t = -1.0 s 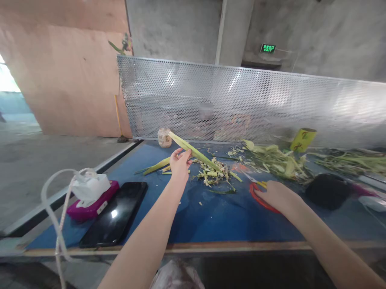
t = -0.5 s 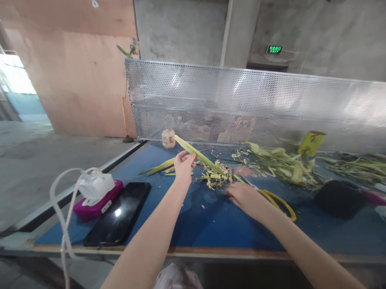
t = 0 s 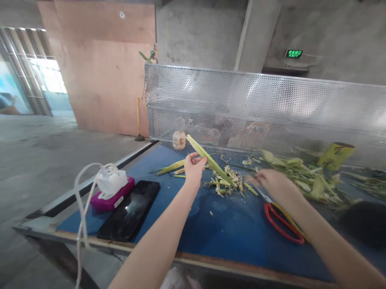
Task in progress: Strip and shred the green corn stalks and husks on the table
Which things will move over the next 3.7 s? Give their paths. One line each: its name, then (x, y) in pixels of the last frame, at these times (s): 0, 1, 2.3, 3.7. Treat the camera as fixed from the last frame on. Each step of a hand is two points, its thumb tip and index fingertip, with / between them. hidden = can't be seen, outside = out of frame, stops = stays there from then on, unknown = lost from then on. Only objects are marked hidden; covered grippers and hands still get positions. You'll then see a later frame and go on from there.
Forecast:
green corn husk: (208, 159) (223, 163) (226, 178) (220, 194)
left hand: (206, 156)/(198, 155) (219, 161)/(209, 155) (209, 151)/(202, 148) (230, 168)/(218, 152)
right hand: (258, 178)/(255, 182) (230, 169)/(228, 171) (229, 170)/(237, 181) (231, 169)/(231, 166)

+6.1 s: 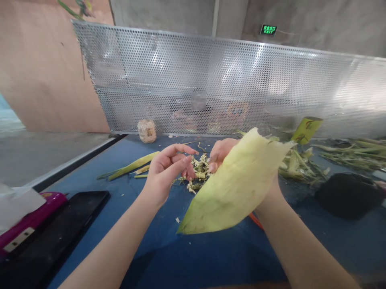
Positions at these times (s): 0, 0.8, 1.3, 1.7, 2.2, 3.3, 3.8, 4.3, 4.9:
green corn husk: hidden hidden hidden (210, 200) (204, 198) hidden (275, 152) (275, 154) (275, 156)
thin pale husk strip: hidden hidden hidden hidden hidden (157, 149) (198, 156) hidden hidden
left hand: (190, 158)/(194, 154) (193, 161)/(196, 157) (196, 156)/(194, 150) (199, 165)/(188, 151) (190, 160)/(180, 149) (157, 147)/(143, 144) (200, 154)/(192, 149) (254, 150)/(251, 130) (229, 162)/(237, 149)

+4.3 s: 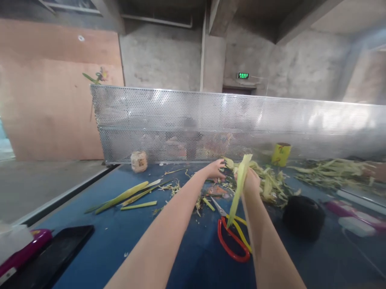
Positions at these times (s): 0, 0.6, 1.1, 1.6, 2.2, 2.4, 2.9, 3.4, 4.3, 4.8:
green corn husk: (242, 183) (242, 184) (206, 210) (175, 239) (173, 247) (172, 249) (173, 251) (163, 258) (149, 253) (152, 243)
left hand: (227, 179)/(226, 161) (209, 190)/(218, 177) (200, 171)/(197, 173) (171, 195)/(166, 184) (172, 201)/(168, 187) (171, 201)/(168, 186) (171, 198)/(164, 181) (172, 199)/(168, 181) (169, 197)/(161, 176) (171, 198)/(164, 178)

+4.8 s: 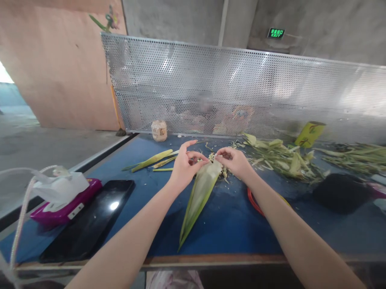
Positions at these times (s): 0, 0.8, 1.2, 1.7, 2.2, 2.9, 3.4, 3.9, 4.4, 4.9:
green corn husk: (200, 197) (236, 156) (236, 167) (201, 182) (192, 186) stops
long corn husk strip: hidden (170, 141) (164, 149) (173, 149) (195, 159) (207, 156) (221, 200) (207, 205) stops
left hand: (208, 161)/(198, 143) (144, 134)/(128, 138) (142, 134)/(124, 139) (169, 134)/(151, 129) (198, 156)/(198, 149) (205, 159)/(204, 147) (203, 154)/(197, 147) (206, 168)/(203, 151) (206, 167)/(199, 149) (207, 167)/(198, 150)
right hand: (215, 158)/(216, 158) (257, 152)/(254, 152) (254, 148)/(253, 149) (225, 159)/(223, 157) (207, 186)/(202, 182) (213, 155)/(214, 157) (224, 154)/(232, 156) (208, 166)/(213, 167) (208, 167)/(211, 168) (212, 169)/(215, 169)

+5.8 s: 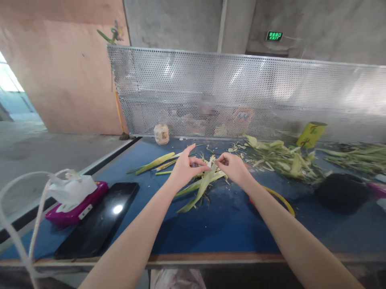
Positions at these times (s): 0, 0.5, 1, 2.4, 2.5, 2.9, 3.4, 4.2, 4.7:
green corn husk: (189, 189) (189, 189) (189, 189) (189, 189) (204, 183) (211, 177) (210, 179) (212, 195) (219, 196)
long corn husk strip: (202, 186) (187, 139) (191, 178) (182, 185) (185, 192) (182, 197) stops
narrow corn husk strip: hidden (231, 153) (232, 160) hidden hidden hidden hidden hidden hidden
left hand: (210, 167)/(195, 144) (171, 134)/(172, 125) (191, 147)/(181, 129) (186, 158)/(180, 139) (196, 167)/(196, 149) (204, 174)/(203, 156) (209, 162)/(200, 149) (206, 160)/(197, 148) (208, 165)/(199, 151)
right hand: (217, 163)/(219, 165) (251, 157)/(248, 158) (240, 142)/(240, 144) (221, 171)/(223, 175) (219, 174)/(224, 181) (215, 170)/(222, 180) (213, 152)/(214, 157) (206, 163)/(210, 166) (209, 164)/(211, 165)

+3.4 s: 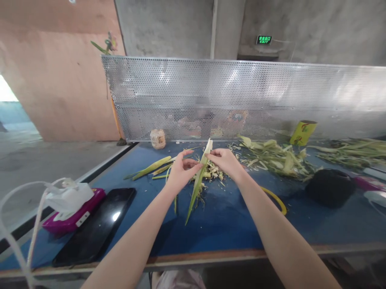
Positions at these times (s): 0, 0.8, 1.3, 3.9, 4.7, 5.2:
green corn husk: (198, 181) (202, 195) (209, 195) (230, 173) (226, 168) (223, 172)
tapered corn husk strip: hidden hidden hidden (179, 185) (180, 189) (183, 195)
left hand: (202, 165)/(194, 152) (200, 163)/(191, 151) (202, 167)/(194, 155) (177, 163)/(159, 151) (170, 170)/(165, 164) (175, 172)/(170, 166)
right hand: (206, 154)/(207, 160) (200, 166)/(203, 169) (203, 166)/(205, 167) (235, 158)/(235, 163) (227, 147)/(232, 152) (224, 148)/(230, 153)

